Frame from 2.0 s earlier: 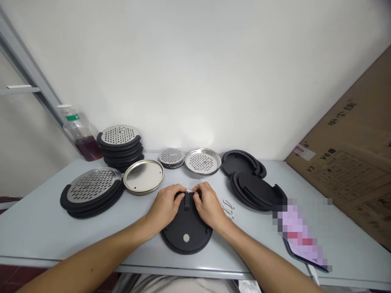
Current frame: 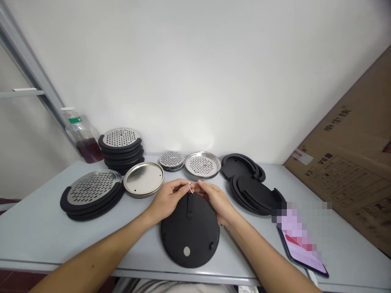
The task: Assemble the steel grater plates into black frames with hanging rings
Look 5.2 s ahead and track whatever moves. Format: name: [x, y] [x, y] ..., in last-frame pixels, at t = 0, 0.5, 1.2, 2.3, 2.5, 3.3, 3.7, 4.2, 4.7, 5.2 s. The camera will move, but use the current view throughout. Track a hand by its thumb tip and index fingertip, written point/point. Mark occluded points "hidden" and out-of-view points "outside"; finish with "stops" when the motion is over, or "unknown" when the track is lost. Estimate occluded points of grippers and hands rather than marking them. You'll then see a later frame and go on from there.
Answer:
steel grater plate in black frame with ring: [189, 230] [197, 227] [175, 227] [188, 224] [187, 224] [190, 207] [191, 210] [186, 199] [188, 204] [186, 205]
left hand: [190, 185]/[194, 190] [183, 177]/[187, 186] [187, 180]/[190, 185] [183, 183]/[184, 188] [188, 192]/[189, 186] [186, 192]/[189, 181] [187, 195]/[186, 179] [179, 181]/[180, 171] [173, 179]/[180, 176] [181, 181]/[181, 172]
right hand: [197, 183]/[191, 186] [192, 192]/[186, 194] [189, 199]/[186, 201] [192, 195]/[187, 185] [193, 196]/[188, 182] [201, 183]/[198, 170] [201, 186]/[203, 165] [201, 182]/[197, 171] [208, 179]/[197, 176] [209, 174]/[198, 170]

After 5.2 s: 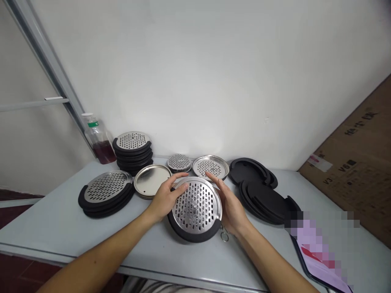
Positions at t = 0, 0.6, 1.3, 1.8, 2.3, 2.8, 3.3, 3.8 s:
steel grater plate in black frame with ring: [195, 208] [133, 176] [104, 181] [104, 183] stops
left hand: [190, 184]/[190, 175] [129, 158]/[132, 153] [98, 169]/[98, 170] [100, 167]/[92, 167] [176, 182]/[168, 177] [170, 183]/[167, 187] [166, 182]/[166, 184] [167, 178]/[168, 180]
right hand: [218, 178]/[206, 173] [212, 183]/[202, 181] [208, 187]/[198, 187] [208, 186]/[198, 188] [208, 184]/[200, 186] [194, 198]/[191, 196] [196, 198]/[192, 196] [201, 190]/[199, 188]

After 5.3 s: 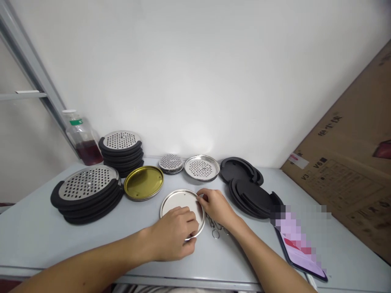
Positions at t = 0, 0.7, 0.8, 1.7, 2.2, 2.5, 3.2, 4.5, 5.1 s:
small perforated steel disc: [171, 162] [171, 162] [171, 162] [174, 162] [172, 163] [173, 164] [172, 163] [193, 192] [189, 212]
left hand: [194, 240]/[190, 239] [170, 173]/[171, 169] [170, 170]/[171, 166] [172, 170]/[172, 168] [173, 169]/[173, 167] [172, 168]/[171, 166] [171, 163]/[172, 164] [195, 205]/[195, 203] [175, 215]/[185, 182]
right hand: [200, 196]/[196, 198] [199, 197]/[195, 197] [199, 197]/[195, 197] [198, 197]/[195, 200] [199, 197]/[195, 199] [199, 196]/[195, 197] [198, 197]/[195, 198] [206, 182]/[204, 178] [200, 196]/[195, 194]

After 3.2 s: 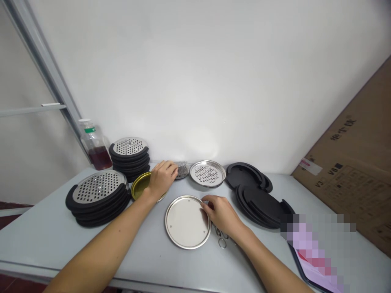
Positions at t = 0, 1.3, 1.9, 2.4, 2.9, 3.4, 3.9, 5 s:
small perforated steel disc: [178, 168] [198, 198] [194, 219] [190, 221] stops
left hand: [176, 169]/[178, 169] [200, 212]/[201, 209] [180, 222]/[190, 188] [179, 242]/[196, 206] [178, 235]/[193, 204] [179, 233]/[190, 204] [182, 237]/[188, 205] [182, 238]/[186, 212]
right hand: [204, 203]/[201, 204] [212, 188]/[210, 184] [205, 203]/[201, 200] [198, 213]/[197, 208] [197, 233]/[197, 207] [198, 234]/[197, 209] [197, 239]/[197, 209] [198, 240]/[197, 208]

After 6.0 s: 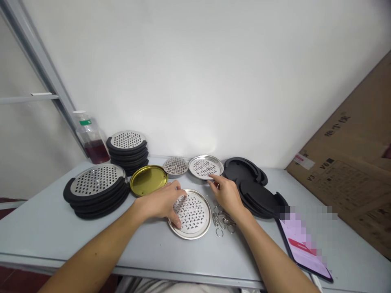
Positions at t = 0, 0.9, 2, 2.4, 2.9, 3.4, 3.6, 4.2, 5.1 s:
perforated steel grater lid: [205, 167] [208, 164] [200, 179] [196, 187] [191, 204] [189, 211] stops
left hand: [180, 229]/[187, 201] [181, 231]/[188, 199] [185, 201]/[185, 160] [181, 205]/[183, 164] [174, 222]/[190, 184] [172, 229]/[184, 196] [170, 233]/[182, 199] [175, 226]/[185, 187] [175, 236]/[190, 196]
right hand: [211, 182]/[208, 175] [213, 178]/[209, 177] [221, 174]/[220, 178] [215, 180]/[213, 174] [211, 230]/[202, 194] [208, 237]/[202, 202] [209, 237]/[202, 205] [205, 237]/[199, 193] [211, 236]/[199, 201]

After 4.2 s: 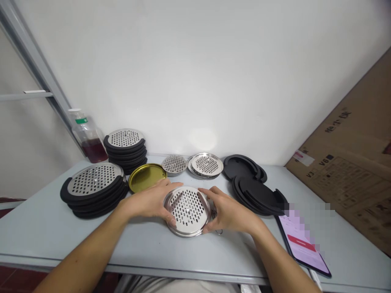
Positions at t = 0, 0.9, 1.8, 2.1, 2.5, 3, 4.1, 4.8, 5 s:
black round plastic frame: [262, 195] [262, 195] [262, 195] [262, 195] [262, 195] [262, 195] [263, 194] [265, 187] [255, 179]
left hand: [173, 224]/[184, 185] [174, 235]/[189, 194] [174, 234]/[189, 197] [174, 234]/[187, 195] [174, 233]/[187, 195] [174, 234]/[188, 191] [175, 233]/[186, 198] stops
right hand: [204, 235]/[197, 191] [210, 234]/[198, 199] [209, 229]/[206, 210] [209, 226]/[203, 207] [208, 228]/[201, 204] [206, 231]/[198, 204] [257, 197]/[253, 195] [254, 196]/[251, 193] [237, 191]/[235, 183]

